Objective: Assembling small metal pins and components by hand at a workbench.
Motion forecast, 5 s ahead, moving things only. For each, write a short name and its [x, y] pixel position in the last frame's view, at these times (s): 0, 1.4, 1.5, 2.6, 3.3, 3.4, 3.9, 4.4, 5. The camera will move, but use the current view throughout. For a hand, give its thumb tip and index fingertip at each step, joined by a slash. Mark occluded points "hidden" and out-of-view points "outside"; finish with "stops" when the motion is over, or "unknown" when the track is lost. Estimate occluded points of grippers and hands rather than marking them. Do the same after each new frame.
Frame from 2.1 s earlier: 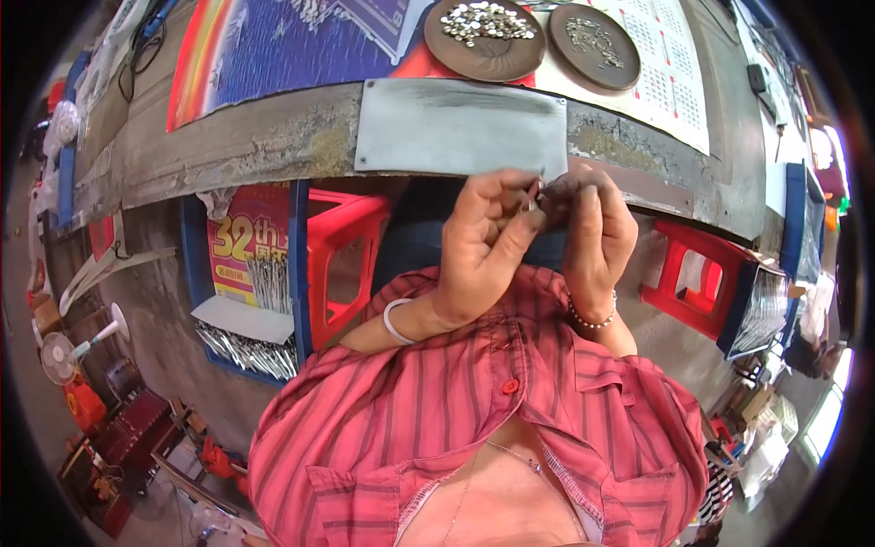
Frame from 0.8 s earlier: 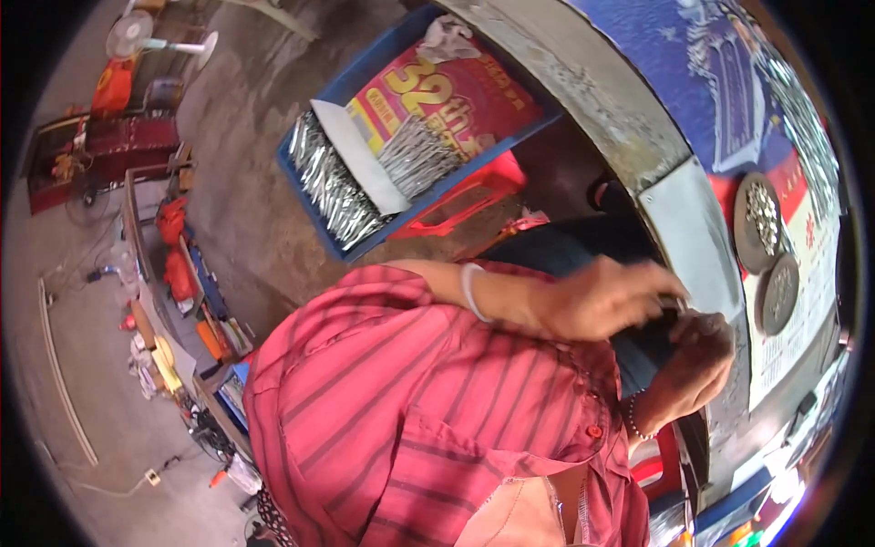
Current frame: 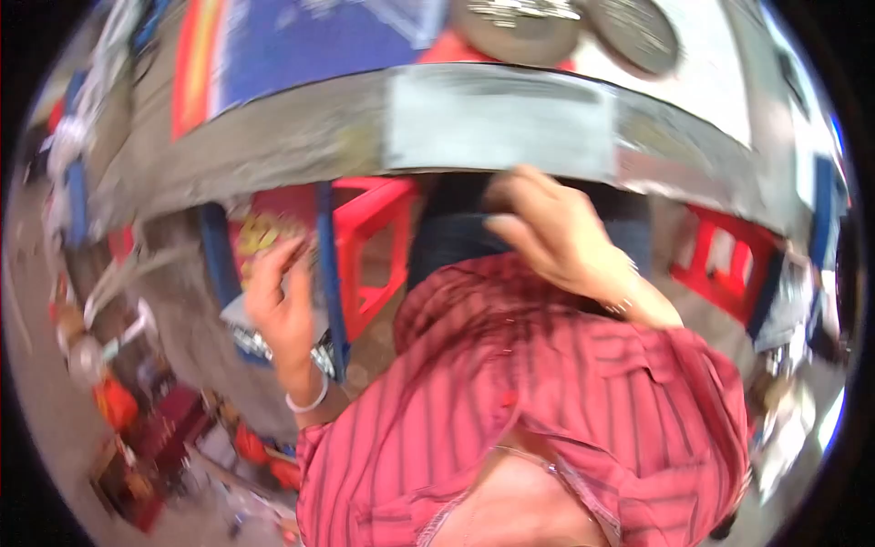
slim metal tool: hidden outside outside outside [559, 149] [557, 183] [559, 178] [594, 166] [614, 192]
left hand: [288, 271]/[286, 243] [155, 502]/[174, 521] [160, 510]/[181, 529] outside [537, 169]/[559, 123] [542, 213]/[565, 167] [553, 211]/[570, 164] [588, 189]/[597, 162] [598, 202]/[604, 182]
right hand: [494, 227]/[502, 208] [482, 243]/[495, 217] [490, 244]/[502, 217] [666, 145]/[676, 139] [677, 61]/[681, 44] [660, 47]/[665, 32] [658, 29]/[663, 23] [667, 33]/[660, 22] [658, 122]/[654, 123]

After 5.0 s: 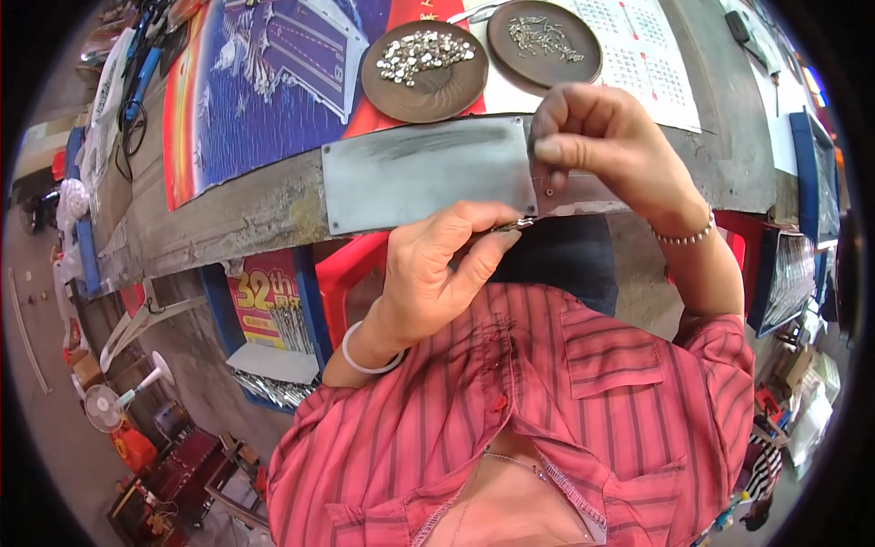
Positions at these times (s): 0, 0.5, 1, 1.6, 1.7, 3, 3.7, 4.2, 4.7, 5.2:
slim metal tool: [511, 226] [509, 258] [500, 262] hidden hidden [440, 235] [414, 222] [409, 213] [426, 208] [470, 204]
left hand: [501, 237]/[504, 217] [500, 262]/[495, 246] [498, 271]/[480, 252] [449, 241]/[444, 226] [448, 233]/[445, 220] [434, 245]/[434, 224] [406, 230]/[412, 211] [408, 215]/[410, 202] [423, 211]/[426, 201] [458, 212]/[463, 198]
right hand: [542, 144]/[545, 145] [516, 221]/[502, 215] [509, 244]/[500, 223] [482, 270]/[484, 238] [482, 262]/[487, 239] [484, 74]/[477, 63] [437, 114]/[442, 108] [433, 132]/[435, 118] [491, 210]/[506, 194] [521, 233]/[522, 210]

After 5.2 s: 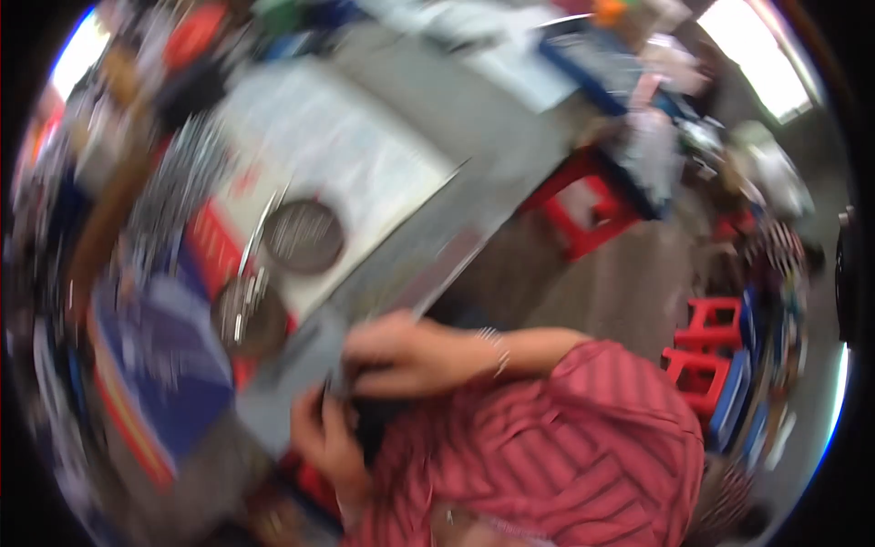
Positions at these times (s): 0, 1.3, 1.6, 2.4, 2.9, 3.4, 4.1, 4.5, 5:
slim metal tool: [325, 392] [372, 370] [372, 374] [356, 369] [363, 369] [381, 376] [363, 373] [353, 376] [365, 381]
left hand: [329, 397]/[327, 386] [384, 387]/[368, 370] [385, 389]/[365, 375] [371, 386]/[352, 367] [382, 389]/[365, 372] [391, 396]/[374, 374] [374, 394]/[356, 383] [354, 394]/[341, 376] [351, 380]/[360, 355]
right hand: [365, 388]/[354, 374] [375, 373]/[373, 358] [373, 374]/[373, 364] [357, 376]/[364, 365] [358, 375]/[375, 367] [369, 401]/[389, 380] [349, 344]/[366, 269] [370, 318]/[381, 266] [358, 345]/[359, 346]

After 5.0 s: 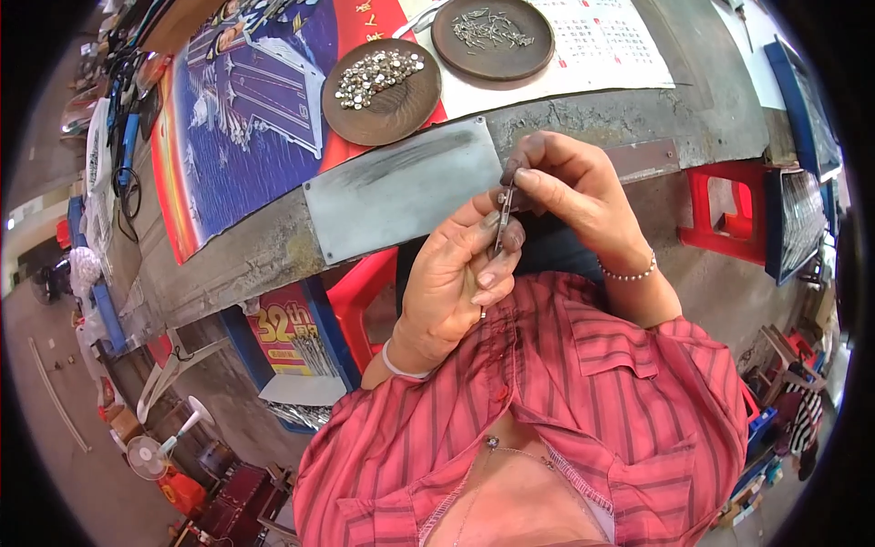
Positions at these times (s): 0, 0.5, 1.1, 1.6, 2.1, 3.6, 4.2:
slim metal tool: [502, 226] [501, 235] [494, 231] [414, 184] [454, 149] [470, 190] [503, 230]
left hand: [483, 216]/[510, 192] [485, 224]/[511, 208] [480, 221]/[501, 205] [395, 199]/[411, 170] [429, 167]/[445, 152] [458, 226]/[460, 179] [500, 273]/[479, 230]
right hand: [521, 179]/[517, 181] [516, 192]/[519, 195] [503, 187]/[513, 194] [563, 137]/[565, 140] [546, 161]/[560, 158] [464, 212]/[482, 195] [503, 221]/[522, 207]

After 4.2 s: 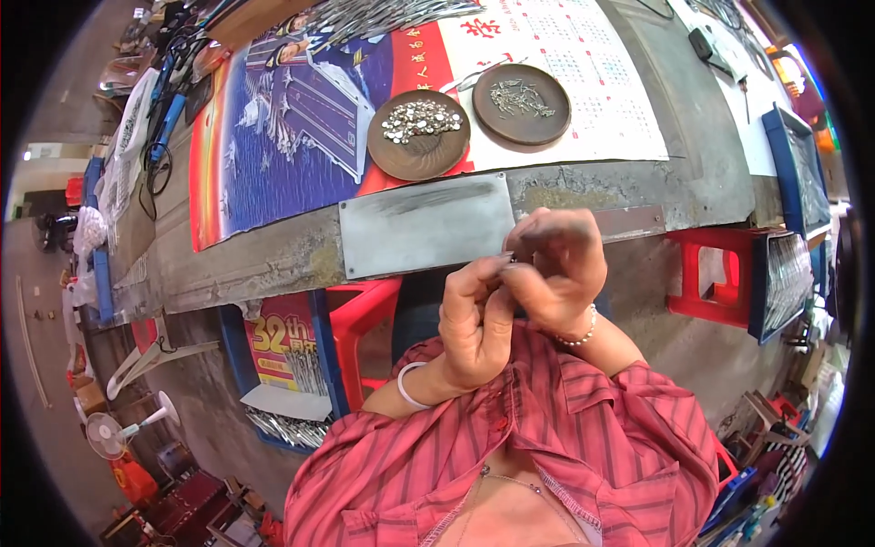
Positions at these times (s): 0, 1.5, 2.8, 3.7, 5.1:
slim metal tool: [511, 261] [496, 251] [482, 251] [461, 281] [309, 343]
left hand: [504, 298]/[492, 259] [490, 279]/[478, 242] [476, 281]/[475, 243] [461, 297]/[449, 269] [315, 350]/[311, 346]
right hand: [512, 255]/[529, 243] [492, 253]/[501, 245] [481, 265]/[492, 253] [512, 241]/[492, 232] [440, 290]/[440, 281]

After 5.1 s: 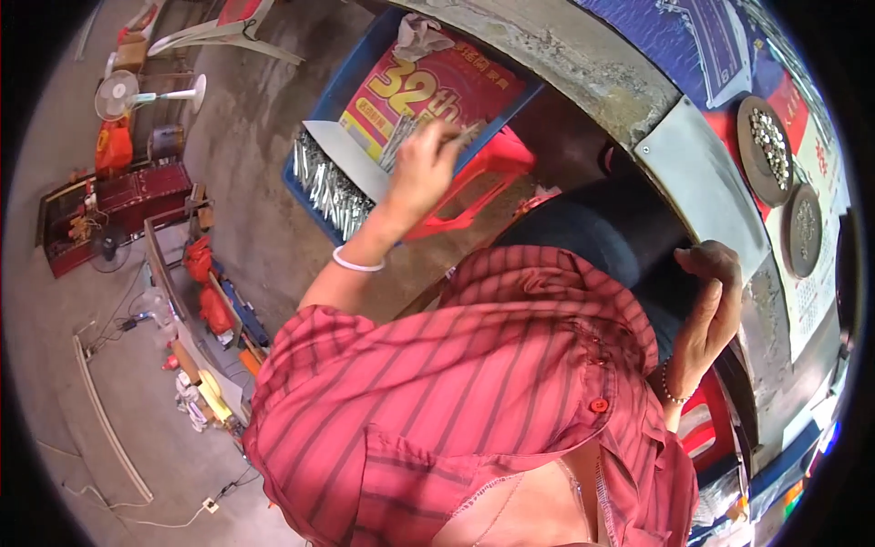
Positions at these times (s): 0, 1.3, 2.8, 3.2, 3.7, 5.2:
slim metal tool: [799, 168] [799, 168] hidden hidden hidden [736, 300]
right hand: [715, 277]/[696, 257] [747, 321]/[748, 321] [761, 277]/[750, 303] [750, 270]/[748, 284] [749, 261]/[748, 275] [799, 234]/[810, 226]

